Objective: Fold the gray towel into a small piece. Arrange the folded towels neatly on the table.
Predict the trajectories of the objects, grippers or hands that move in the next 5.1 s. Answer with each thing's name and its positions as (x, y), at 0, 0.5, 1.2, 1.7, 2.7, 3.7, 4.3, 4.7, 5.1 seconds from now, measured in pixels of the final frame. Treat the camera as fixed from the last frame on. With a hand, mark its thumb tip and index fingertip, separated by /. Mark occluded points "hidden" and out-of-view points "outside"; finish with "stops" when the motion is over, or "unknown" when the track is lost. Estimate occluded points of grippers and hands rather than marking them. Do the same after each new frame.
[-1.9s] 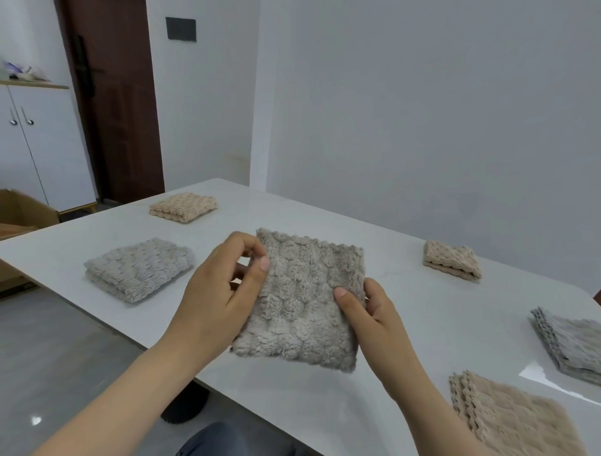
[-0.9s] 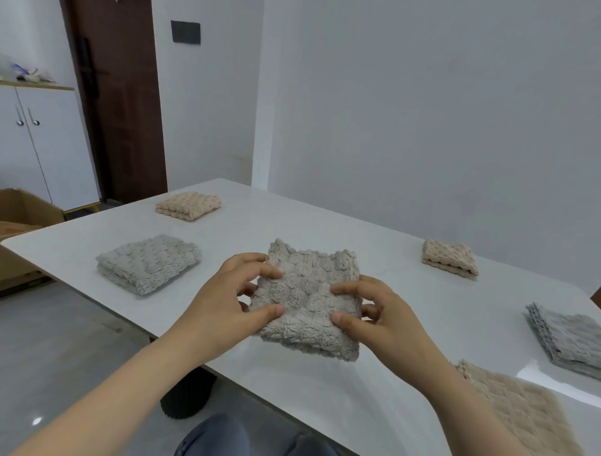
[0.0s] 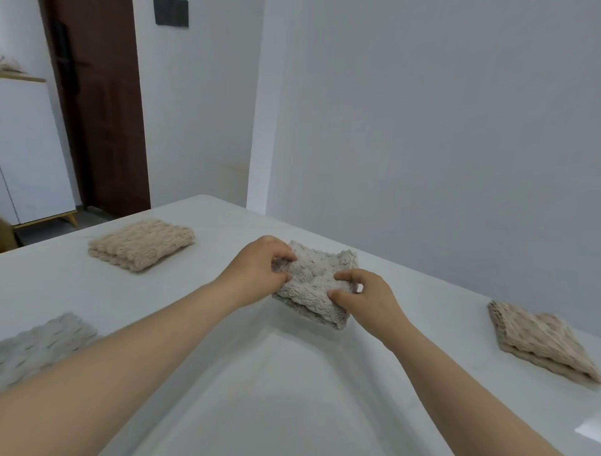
gray textured towel: (316, 283) (307, 254) stops
left hand: (289, 274)/(296, 257) (281, 246)/(282, 237) (270, 291)/(277, 269) outside/(245, 428) (333, 382)/(334, 353) outside/(192, 445) outside outside outside
right hand: (329, 291)/(333, 275) (317, 260)/(324, 244) (341, 337)/(337, 305) outside (469, 427)/(436, 379) outside outside (13, 431)/(63, 416) (40, 400)/(90, 403)

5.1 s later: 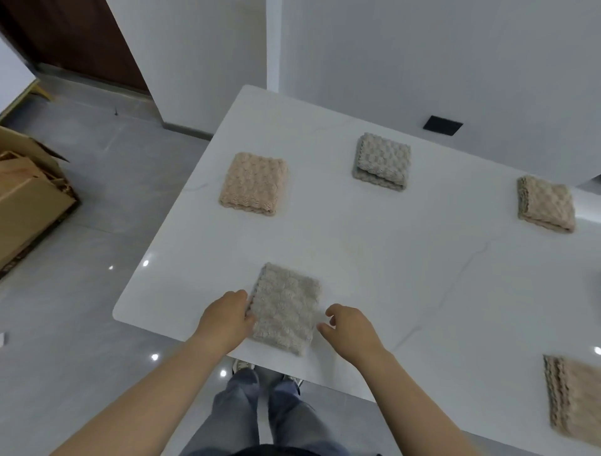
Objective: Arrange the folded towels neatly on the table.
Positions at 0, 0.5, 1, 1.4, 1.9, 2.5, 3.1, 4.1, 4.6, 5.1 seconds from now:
gray textured towel: (285, 307) (288, 305) (321, 309) (338, 310) stops
left hand: (253, 308)/(245, 308) (263, 298)/(254, 303) (298, 302)/(290, 304) (314, 304)/(308, 307) (316, 301)/(309, 301) (320, 301)/(313, 298) (319, 305)/(311, 304) (306, 307)/(303, 293) (242, 299)/(243, 281) (114, 281)/(124, 265)
right hand: (321, 318)/(328, 308) (311, 315)/(321, 326) (346, 317)/(355, 327) (363, 318)/(371, 328) (366, 315)/(372, 324) (369, 318)/(375, 328) (371, 320)/(375, 329) (364, 312)/(365, 305) (284, 307)/(283, 298) (168, 294)/(175, 283)

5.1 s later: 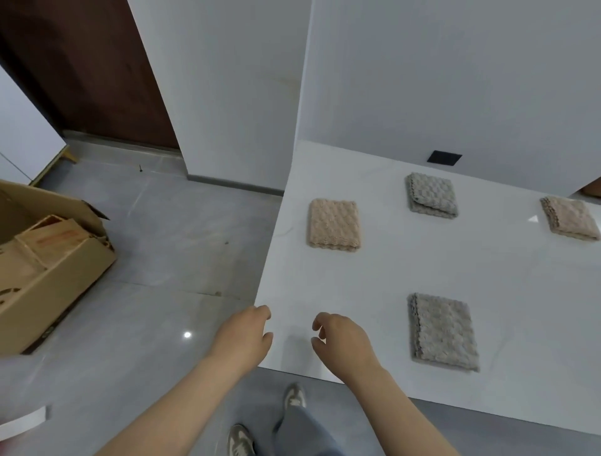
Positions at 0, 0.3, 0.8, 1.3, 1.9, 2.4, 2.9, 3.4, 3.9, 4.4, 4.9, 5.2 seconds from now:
beige folded towel: (334, 224) (334, 224) (334, 224) (334, 224) (334, 224) (334, 224) (334, 221) (322, 227) stops
left hand: (272, 324)/(269, 308) (259, 289)/(258, 281) (241, 237)/(243, 232) (264, 202)/(271, 200) (326, 185)/(331, 187) (330, 192)/(329, 193) (330, 201)/(324, 194) (320, 208)/(314, 202) (317, 206)/(313, 201) (306, 211)/(334, 217) (310, 215)/(339, 217) (316, 207)/(337, 212)
right hand: (316, 330)/(313, 320) (305, 292)/(304, 285) (286, 264)/(289, 260) (290, 246)/(294, 247) (334, 236)/(338, 243) (323, 232)/(327, 247) (327, 236)/(328, 242) (313, 242)/(310, 244) (311, 241)/(309, 240) (314, 231)/(343, 231) (312, 233)/(342, 234) (318, 231)/(342, 229)

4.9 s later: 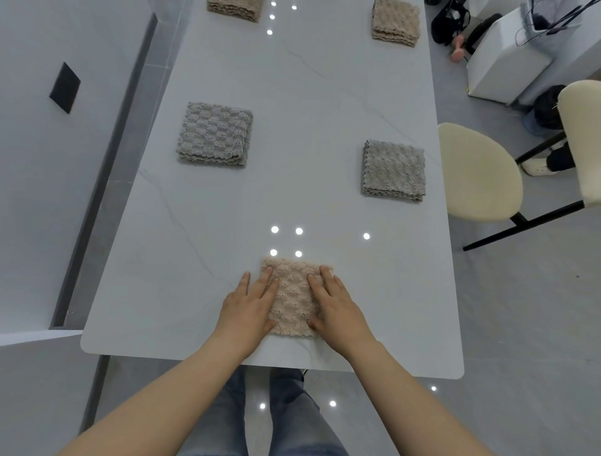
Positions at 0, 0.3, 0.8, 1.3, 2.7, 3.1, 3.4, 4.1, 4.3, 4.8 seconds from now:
left hand: (277, 315)/(277, 272) (277, 311)/(278, 277) (219, 329)/(217, 309) (87, 311)/(96, 296) (129, 181)/(145, 183) (155, 147)/(170, 152) (178, 104)/(190, 114) (198, 104)/(229, 107) (202, 109)/(232, 112) (200, 120)/(232, 123)
right hand: (311, 311)/(310, 269) (320, 306)/(309, 270) (266, 312)/(252, 296) (141, 312)/(144, 291) (135, 217)/(162, 224) (159, 185)/(181, 196) (168, 148)/(186, 164) (202, 144)/(193, 154) (201, 145)/(208, 164) (199, 160)/(200, 170)

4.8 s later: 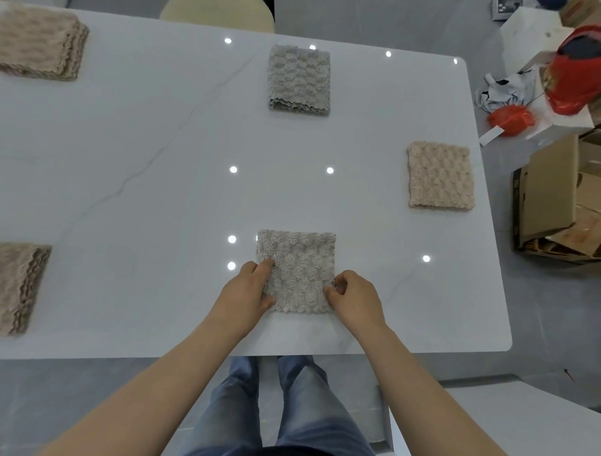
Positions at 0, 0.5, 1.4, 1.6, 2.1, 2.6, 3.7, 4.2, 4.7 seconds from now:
left hand: (276, 291)/(273, 252) (280, 298)/(279, 259) (281, 292)/(279, 255) (281, 293)/(278, 255) (281, 294)/(280, 255) (281, 296)/(283, 247) (257, 320)/(254, 295) (98, 395)/(98, 368) outside/(3, 371)
right hand: (327, 283)/(334, 282) (333, 292)/(338, 288) (332, 286)/(339, 280) (321, 290)/(331, 250) (312, 294)/(325, 243) (316, 294)/(321, 243) (302, 307)/(292, 284) (155, 383)/(155, 355) (69, 378)/(75, 338)

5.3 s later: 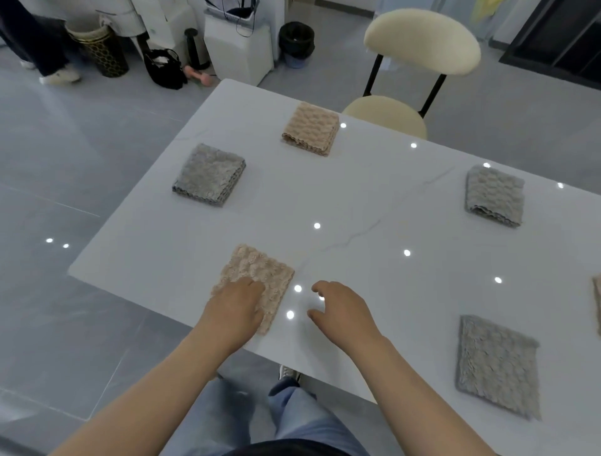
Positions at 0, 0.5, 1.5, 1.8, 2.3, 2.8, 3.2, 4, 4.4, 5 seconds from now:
beige folded towel: (255, 281) (255, 281) (254, 289) (260, 282) (268, 273) (275, 275) (274, 277) (284, 281) stops
left hand: (259, 302)/(261, 291) (229, 273)/(236, 265) (221, 284)/(239, 266) (230, 282)/(244, 260) (239, 274)/(253, 252) (245, 275)/(259, 252) (244, 277)/(259, 255) (258, 282)/(269, 259) (252, 285)/(268, 259) (252, 284)/(267, 259)
right hand: (311, 304)/(312, 280) (277, 295)/(281, 286) (266, 297)/(275, 300) (276, 288)/(283, 290) (287, 281)/(296, 279) (290, 294)/(296, 290) (289, 295)/(295, 292) (299, 300)/(307, 296) (298, 300)/(306, 297) (301, 308)/(306, 300)

